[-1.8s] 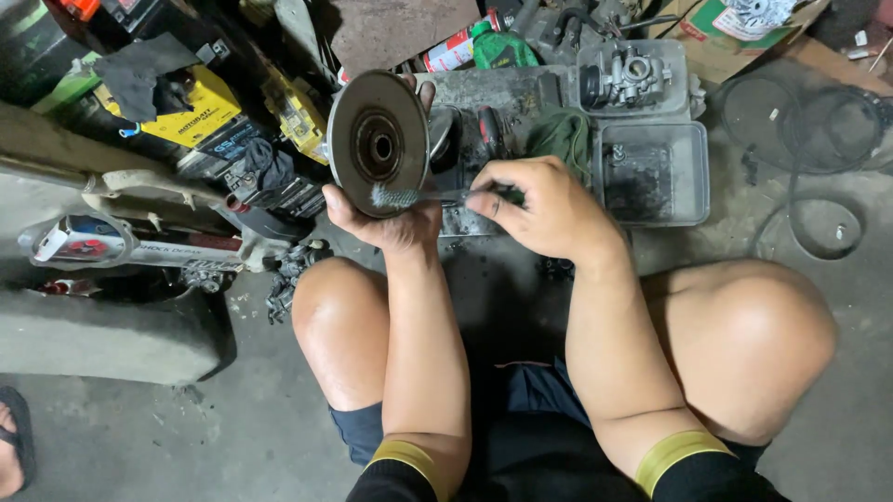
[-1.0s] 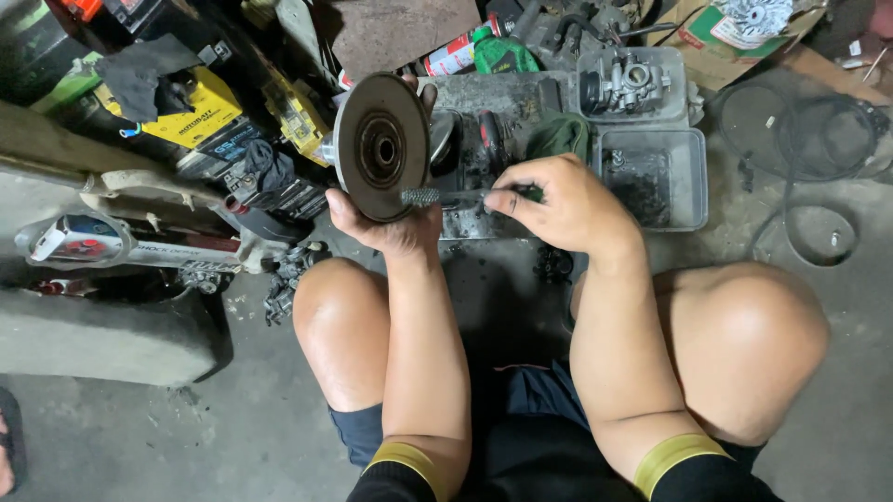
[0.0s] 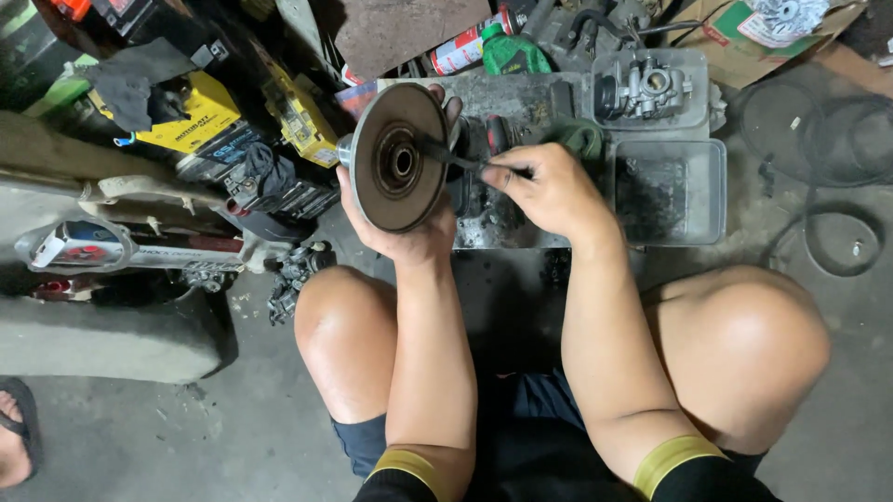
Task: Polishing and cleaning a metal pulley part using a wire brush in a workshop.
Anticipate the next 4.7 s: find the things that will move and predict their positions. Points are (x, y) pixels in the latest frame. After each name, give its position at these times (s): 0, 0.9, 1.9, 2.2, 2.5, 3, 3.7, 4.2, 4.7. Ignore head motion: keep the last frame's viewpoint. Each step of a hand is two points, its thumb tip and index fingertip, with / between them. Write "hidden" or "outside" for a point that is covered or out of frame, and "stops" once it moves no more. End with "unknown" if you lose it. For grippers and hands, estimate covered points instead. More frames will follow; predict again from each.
round metal pulley with shaft: (399, 158) (398, 155) (367, 178) (350, 187) (346, 188) (366, 176) (382, 175) stops
small wire brush: (474, 165) (459, 180) (439, 199) (425, 218) (424, 217) (441, 189) (464, 183) (466, 193) (448, 186)
left hand: (335, 176)/(366, 138) (354, 155)/(382, 122) (303, 183)/(334, 146) (287, 190)/(319, 158) (284, 192)/(319, 160) (312, 173)/(352, 137) (327, 172)/(370, 126) stops
right hand: (485, 163)/(485, 169) (472, 177)/(479, 185) (436, 199)/(443, 199) (428, 223)/(438, 227) (425, 218)/(430, 224) (450, 190)/(449, 192) (477, 185)/(477, 188) (476, 200)/(475, 206) (459, 192)/(470, 219)

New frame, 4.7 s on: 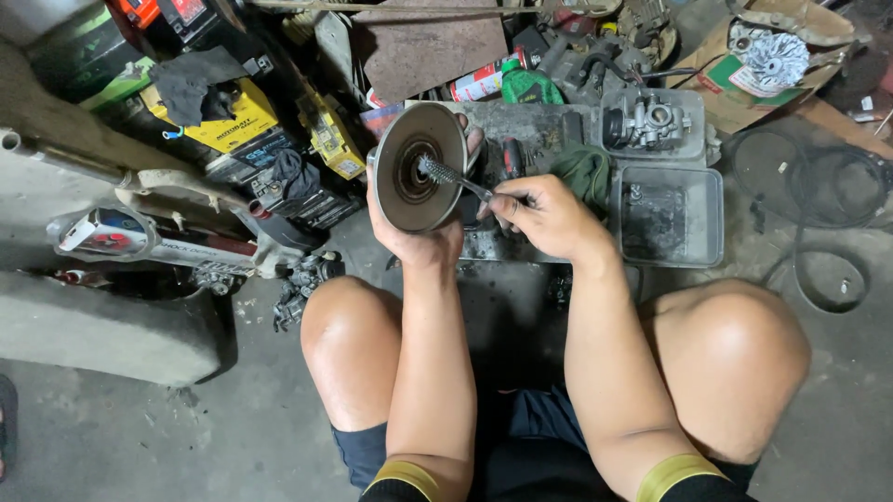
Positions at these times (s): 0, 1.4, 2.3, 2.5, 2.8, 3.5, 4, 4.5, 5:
small wire brush: (476, 188) (479, 184) (466, 184) (482, 171) (490, 179) (477, 181) (489, 171) (488, 183) (483, 191)
left hand: (368, 163)/(411, 123) (357, 173)/(386, 128) (351, 169)/(385, 128) (355, 170)/(389, 126) (361, 170)/(394, 133) (373, 165)/(417, 135) (359, 164)/(401, 133) (372, 162)/(408, 138) (382, 164)/(413, 143)
right hand: (486, 194)/(493, 220) (488, 187)/(493, 207) (477, 187)/(479, 193) (493, 178)/(495, 190) (499, 182)/(500, 197) (488, 181)/(489, 200) (500, 175)/(500, 183) (495, 184)/(497, 186) (492, 193)/(490, 203)

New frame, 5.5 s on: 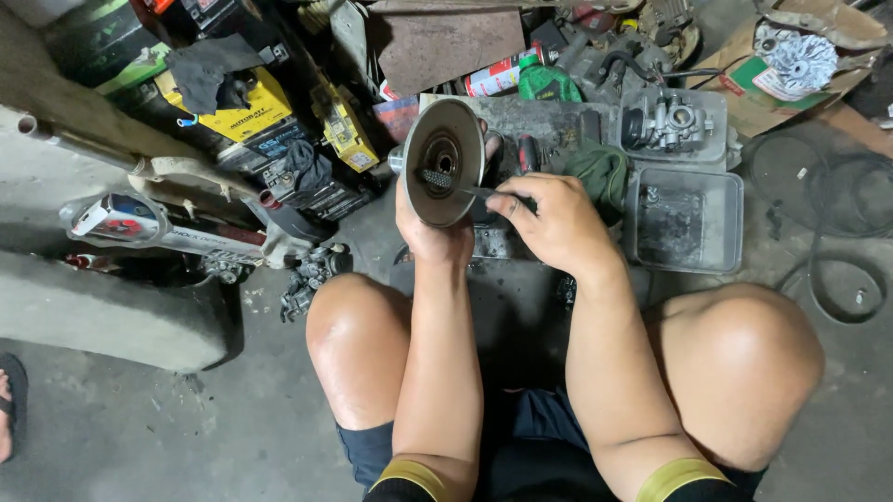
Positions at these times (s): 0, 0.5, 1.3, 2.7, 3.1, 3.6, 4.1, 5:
round metal pulley with shaft: (441, 163) (436, 166) (468, 162) (442, 166) (429, 169) (442, 170) (430, 173) (413, 171)
small wire brush: (480, 192) (506, 192) (534, 169) (531, 173) (503, 219) (480, 225) (498, 206) (488, 201)
left hand: (419, 157)/(445, 141) (425, 157)/(447, 143) (428, 154)/(423, 132) (385, 160)/(420, 133) (376, 164)/(410, 135) (380, 171)/(414, 141) (369, 171)/(403, 140) (357, 167)/(391, 134)
right hand: (491, 196)/(489, 201) (519, 193)/(518, 193) (540, 165)/(538, 171) (541, 178)/(546, 174) (513, 220)/(512, 226) (496, 216)/(493, 225) (510, 198)/(517, 214) (500, 193)/(512, 223)

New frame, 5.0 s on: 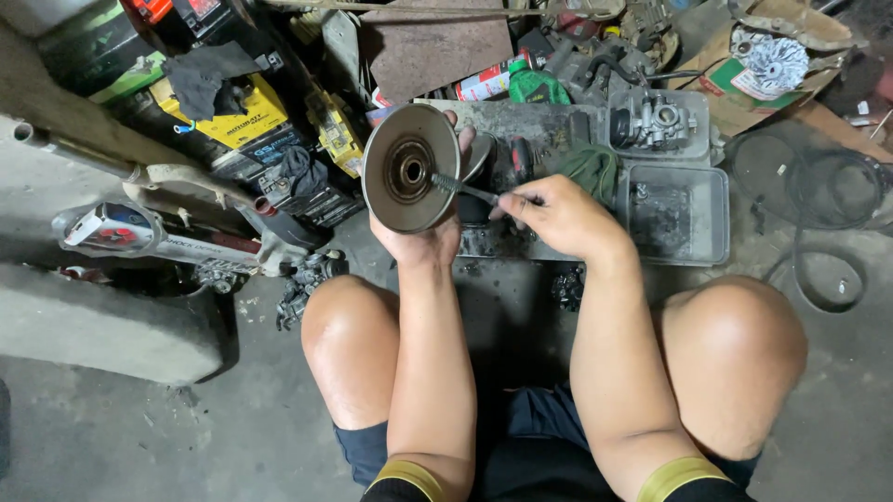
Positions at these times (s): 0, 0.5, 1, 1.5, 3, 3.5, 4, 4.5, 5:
round metal pulley with shaft: (412, 169) (411, 170) (417, 167) (426, 169) (426, 151) (431, 151) (431, 150) (403, 154) (408, 151)
small wire brush: (486, 197) (481, 198) (501, 159) (485, 199) (506, 153) (513, 186) (506, 202) (495, 188) (506, 138)
left hand: (357, 165)/(389, 133) (356, 166)/(389, 131) (361, 165)/(394, 130) (359, 165)/(390, 132) (376, 147)/(409, 114) (381, 159)/(395, 132) (379, 159)/(401, 140) (357, 157)/(390, 104) (366, 147)/(404, 97)
right hand: (497, 189)/(509, 218) (491, 194)/(506, 222) (513, 157)/(521, 159) (493, 201)/(496, 209) (515, 148)/(515, 148) (522, 185)/(522, 188) (512, 210)/(507, 213) (512, 180)/(523, 189) (531, 144)/(531, 173)

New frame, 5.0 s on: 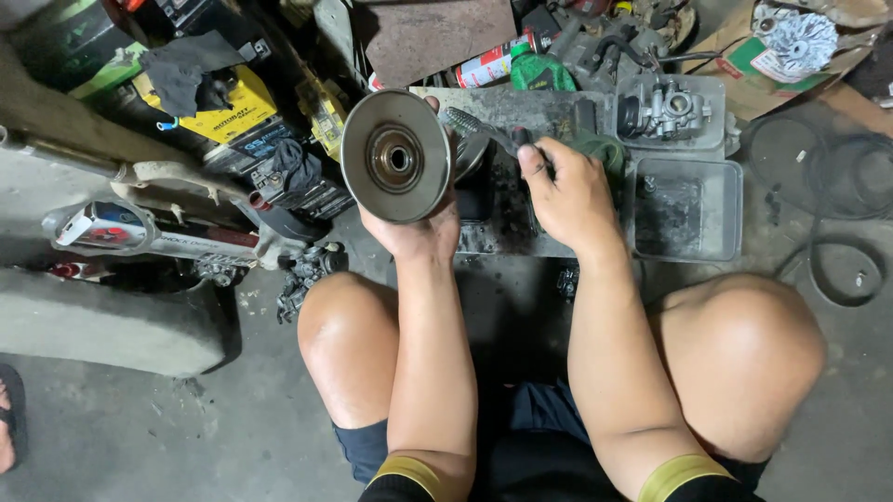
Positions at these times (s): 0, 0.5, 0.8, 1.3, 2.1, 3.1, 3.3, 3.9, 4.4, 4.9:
round metal pulley with shaft: (396, 156) (427, 154) (409, 158) (395, 164) (401, 159) (439, 157) (440, 159) (420, 153) (418, 158) (436, 159)
small wire brush: (502, 138) (484, 143) (479, 170) (465, 211) (480, 173) (470, 181) (486, 154) (472, 194) (483, 184) (500, 156)
left hand: (351, 152)/(391, 98) (367, 152)/(410, 103) (359, 158)/(400, 111) (360, 156)/(404, 113) (372, 149)/(419, 115) (404, 141)/(454, 121) (405, 151)/(437, 135) (400, 135)/(433, 119) (421, 143)/(446, 134) (425, 145)/(443, 140)
right hand: (529, 145)/(529, 175) (499, 152)/(500, 165) (494, 171)/(494, 188) (478, 209)/(491, 237) (491, 176)/(496, 187) (481, 185)/(486, 193) (492, 162)/(496, 175) (480, 190)/(486, 206) (499, 180)/(502, 191) (517, 157)/(517, 175)

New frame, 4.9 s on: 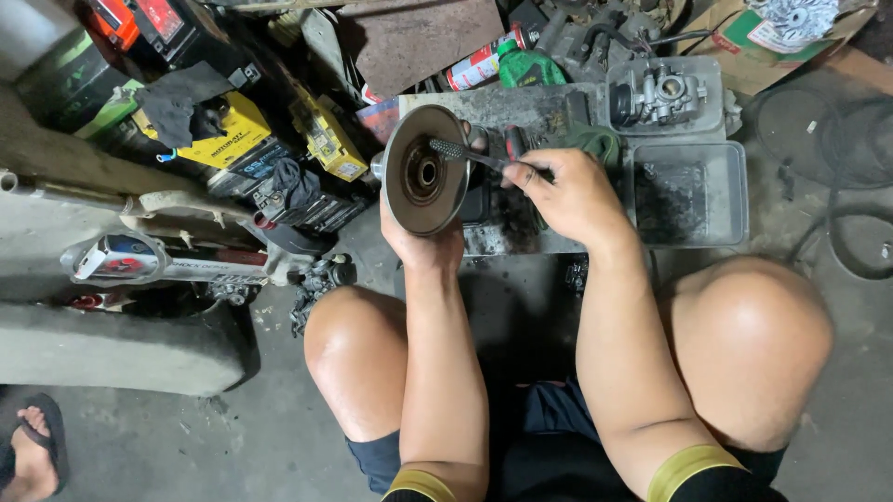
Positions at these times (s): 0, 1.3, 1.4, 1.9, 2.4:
round metal pulley with shaft: (426, 170) (442, 177) (433, 178) (443, 178) (432, 176)
small wire brush: (490, 162) (512, 149) (507, 155) (504, 160) (487, 169)
left hand: (413, 158)/(431, 151) (410, 164)/(427, 158) (404, 159)/(429, 156) (405, 165)/(426, 151) (392, 175)/(401, 149)
right hand: (506, 161)/(509, 179) (523, 145)/(525, 155) (518, 151)/(518, 164) (509, 150)/(510, 160) (498, 173)/(490, 181)

